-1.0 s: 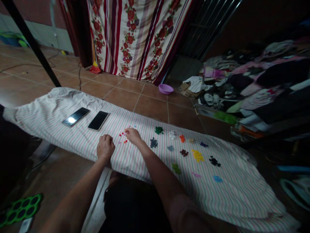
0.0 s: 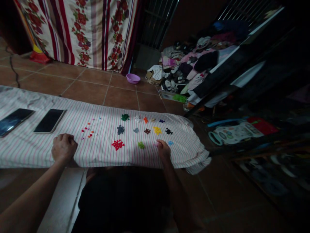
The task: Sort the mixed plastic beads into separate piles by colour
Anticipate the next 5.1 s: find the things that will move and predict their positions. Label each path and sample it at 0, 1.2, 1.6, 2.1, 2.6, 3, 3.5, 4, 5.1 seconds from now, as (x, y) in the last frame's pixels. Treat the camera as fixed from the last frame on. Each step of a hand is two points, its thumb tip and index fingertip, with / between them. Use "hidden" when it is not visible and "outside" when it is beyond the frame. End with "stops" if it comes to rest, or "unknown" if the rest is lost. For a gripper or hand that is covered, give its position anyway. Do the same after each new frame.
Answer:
pink bead: (88, 127) (89, 125) (140, 133) (156, 143) hidden hidden hidden hidden hidden
pink bead: (94, 119) (94, 119) (94, 119) (94, 119) (94, 119) (93, 116) (123, 126) (155, 142) hidden
right hand: (159, 145)/(157, 142) (92, 127)/(90, 126) (141, 134)/(139, 131) (157, 144)/(155, 143) (135, 127)/(132, 125) (97, 119)/(93, 119) (125, 128)/(122, 126) (158, 145)/(155, 143) (88, 135)/(86, 134)

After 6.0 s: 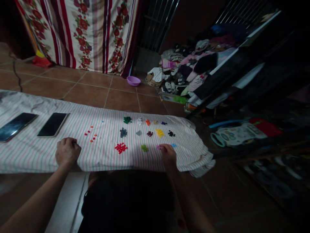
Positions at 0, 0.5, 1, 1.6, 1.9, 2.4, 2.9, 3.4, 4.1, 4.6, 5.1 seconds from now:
light blue bead: (103, 122) (103, 122) (103, 122) (103, 122) (103, 122) (103, 122) (103, 122) (102, 120) (148, 134) (173, 144) hidden
white bead: hidden (101, 137) (101, 137) (101, 137) (100, 136) (141, 120) hidden hidden hidden hidden hidden
right hand: (162, 148)/(159, 147) (163, 146)/(161, 144) (156, 146)/(157, 144) (101, 138)/(98, 136) (103, 136)/(101, 136) (143, 121)/(140, 120) (119, 124)/(116, 122) (103, 122)/(101, 121) (150, 137)/(148, 134) (176, 146)/(172, 143) unknown

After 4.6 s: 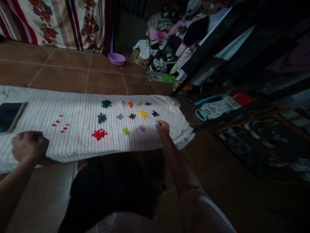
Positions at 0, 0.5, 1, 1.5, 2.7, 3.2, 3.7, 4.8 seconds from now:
orange bead: (67, 125) (67, 125) (67, 125) (74, 117) (134, 104) hidden hidden hidden
orange bead: (62, 131) (62, 131) (62, 131) (62, 131) (62, 131) (62, 131) (63, 131) (132, 103)

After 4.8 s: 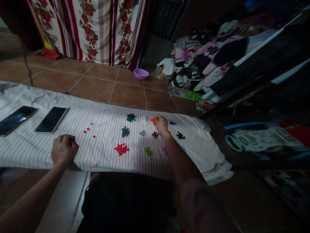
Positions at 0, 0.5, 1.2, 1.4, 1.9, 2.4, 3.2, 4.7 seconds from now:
orange bead: (92, 124) (92, 124) (92, 124) (88, 123) (106, 120) (158, 120) hidden hidden
red bead: (94, 137) (94, 137) (94, 137) (94, 137) (94, 137) (94, 137) (94, 137) (128, 147)
right hand: (157, 120)/(154, 118) (160, 120)/(157, 117) (98, 127)/(92, 126) (93, 125)/(87, 125) (109, 121)/(105, 120) (159, 122)/(156, 119) (152, 125)/(149, 123) (130, 150)/(129, 144)

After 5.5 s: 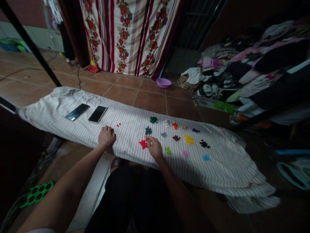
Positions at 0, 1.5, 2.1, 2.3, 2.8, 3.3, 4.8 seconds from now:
red bead: (118, 126) (148, 144) hidden hidden hidden hidden hidden
red bead: (120, 124) (120, 124) (120, 124) (120, 124) (121, 129) (153, 144) hidden
left hand: (112, 134)/(112, 132) (110, 131)/(110, 130) (110, 130)/(110, 130) (110, 130)/(110, 130) (110, 130)/(110, 130) (116, 133)/(116, 131) (145, 151)/(145, 142)
right hand: (148, 143)/(144, 138) (150, 145)/(148, 144) (142, 141)/(139, 138) (127, 133)/(124, 131) (123, 130)/(120, 129) (155, 146)/(152, 143) (148, 147)/(145, 140)

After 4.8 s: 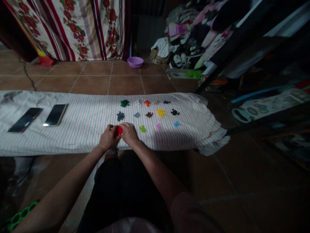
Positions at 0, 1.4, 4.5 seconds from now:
black smartphone with light case: (56, 115) (56, 115) (71, 117)
left hand: (120, 136)/(118, 127) outside/(140, 229) (78, 121)/(64, 121)
right hand: (121, 131)/(117, 126) (112, 176)/(101, 175) (131, 167)/(127, 167)

